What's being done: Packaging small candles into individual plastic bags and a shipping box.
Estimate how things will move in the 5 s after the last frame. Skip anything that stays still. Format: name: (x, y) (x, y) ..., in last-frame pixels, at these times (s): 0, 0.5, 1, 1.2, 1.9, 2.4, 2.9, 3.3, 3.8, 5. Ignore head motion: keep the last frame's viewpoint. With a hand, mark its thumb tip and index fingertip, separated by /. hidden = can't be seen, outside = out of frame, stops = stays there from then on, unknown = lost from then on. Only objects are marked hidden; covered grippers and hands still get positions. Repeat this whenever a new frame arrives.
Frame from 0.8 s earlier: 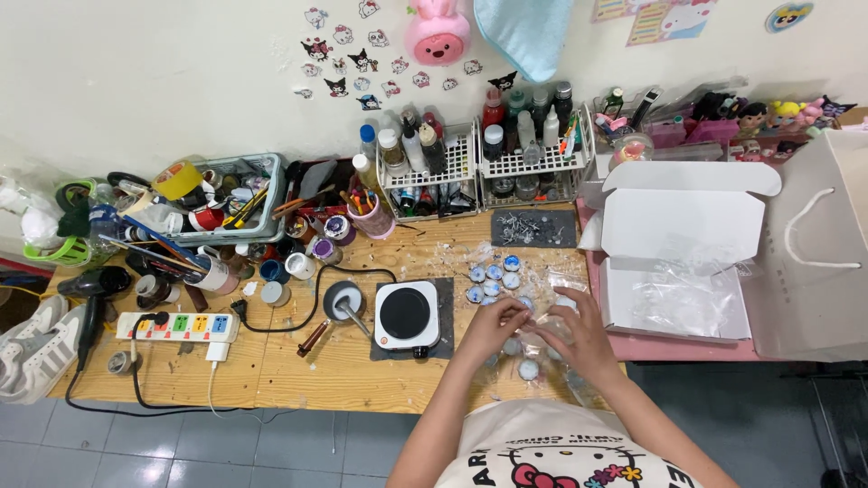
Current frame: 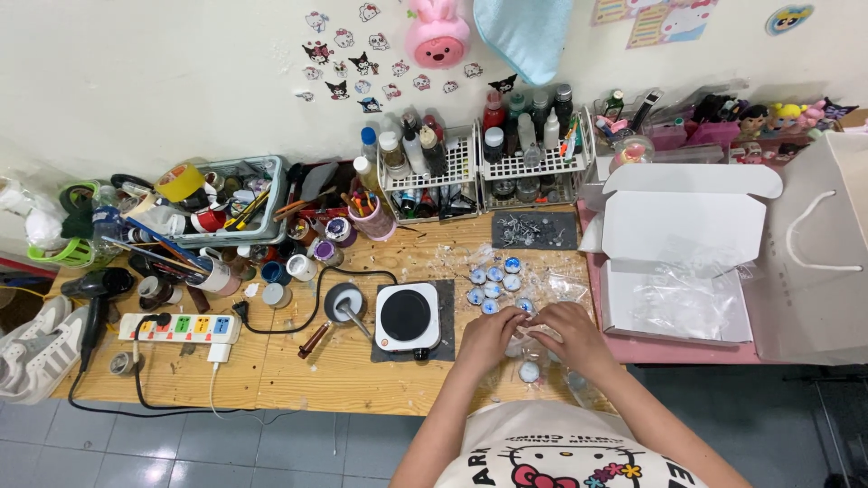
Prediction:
small blue patterned candle in clear plastic bag: (525, 305) (525, 305) (525, 305) (525, 305) (525, 305) (514, 298) (504, 290) (495, 285) (500, 310) (524, 311)
left hand: (520, 319)/(524, 314) (519, 331)/(510, 320) (509, 344)/(504, 339) (508, 353)/(515, 346) (488, 340)/(495, 336) (451, 336)/(459, 326) (453, 332)/(457, 321) (465, 320)/(471, 308) (492, 316)/(491, 298) (507, 291)/(496, 268)
right hand: (535, 338)/(536, 325) (527, 347)/(528, 342) (530, 359)/(528, 353) (530, 358)/(524, 351) (541, 307)/(536, 298) (502, 302)/(507, 293) (486, 309)/(500, 294) (501, 299)/(496, 270) (522, 315)/(488, 301) (539, 289)/(536, 260)

